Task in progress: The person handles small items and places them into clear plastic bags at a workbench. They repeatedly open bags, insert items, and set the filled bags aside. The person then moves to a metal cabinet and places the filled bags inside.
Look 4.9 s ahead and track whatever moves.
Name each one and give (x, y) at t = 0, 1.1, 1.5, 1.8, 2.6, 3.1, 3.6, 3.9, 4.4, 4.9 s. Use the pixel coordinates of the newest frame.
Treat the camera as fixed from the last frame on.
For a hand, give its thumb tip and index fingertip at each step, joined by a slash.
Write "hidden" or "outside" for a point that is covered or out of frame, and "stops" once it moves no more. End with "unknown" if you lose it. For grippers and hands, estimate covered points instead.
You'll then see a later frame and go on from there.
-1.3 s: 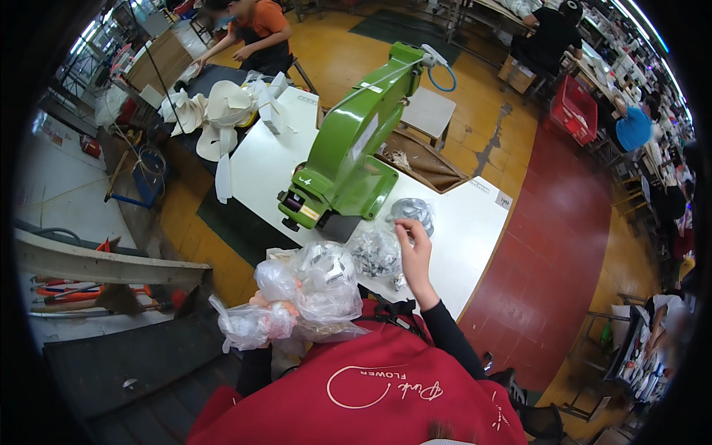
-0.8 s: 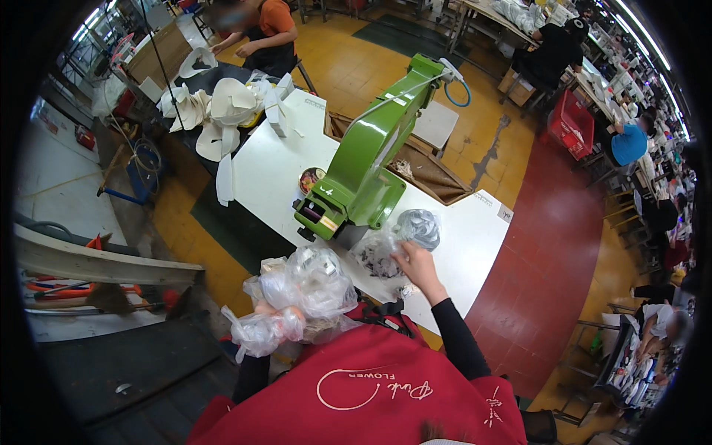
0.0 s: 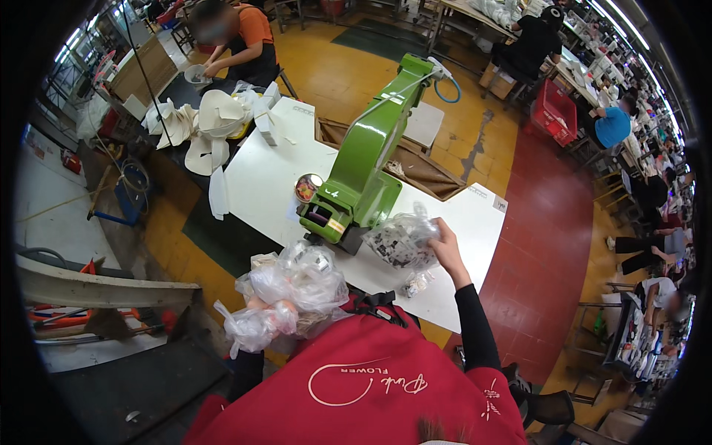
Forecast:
clear bag of black and white pieces: (400, 240) (422, 257) (296, 385) (240, 400) (157, 440) (180, 409) (165, 427) (162, 436) (192, 394) (217, 388)
gray metal cabinet flap door: hidden outside outside outside outside (176, 431) outside outside outside outside
gray metal cabinet flap door: hidden (211, 423) (211, 423) (211, 423) (211, 423) (211, 423) (211, 423) (211, 423) (211, 423) (224, 410)
right hand: (430, 241)/(429, 226) (451, 233)/(424, 221) (261, 352)/(238, 366) (170, 386)/(173, 401) outside (162, 420)/(167, 419) (146, 441)/(155, 439) outside (176, 416)/(185, 413) (190, 395)/(200, 391)

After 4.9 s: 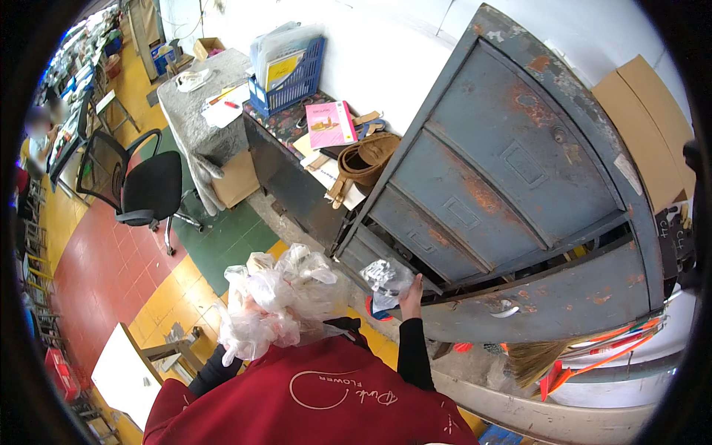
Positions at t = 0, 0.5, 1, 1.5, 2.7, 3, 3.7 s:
bunch of filled clear plastic bags: (278, 300) (286, 301) (352, 278) (388, 270) (396, 266) (383, 246) (383, 246)
clear bag of black and white pieces: (386, 281) (368, 312) (364, 326) (345, 323) (366, 320) (370, 323) (391, 258)
gray metal cabinet flap door: (380, 256) (381, 278) (402, 298) (373, 299) (378, 284) (377, 286) (365, 276)
left hand: (281, 317)/(282, 310) (283, 321)/(284, 314) (347, 301)/(355, 292) (383, 271)/(387, 273) (391, 270)/(390, 265) (358, 281)/(341, 269) (366, 276)/(356, 266)
right hand: (422, 274)/(412, 274) (398, 302)/(385, 301) (389, 306)/(379, 305) (374, 313)/(369, 311) (394, 310)/(386, 311) (400, 311)/(386, 311) (391, 271)/(386, 265)

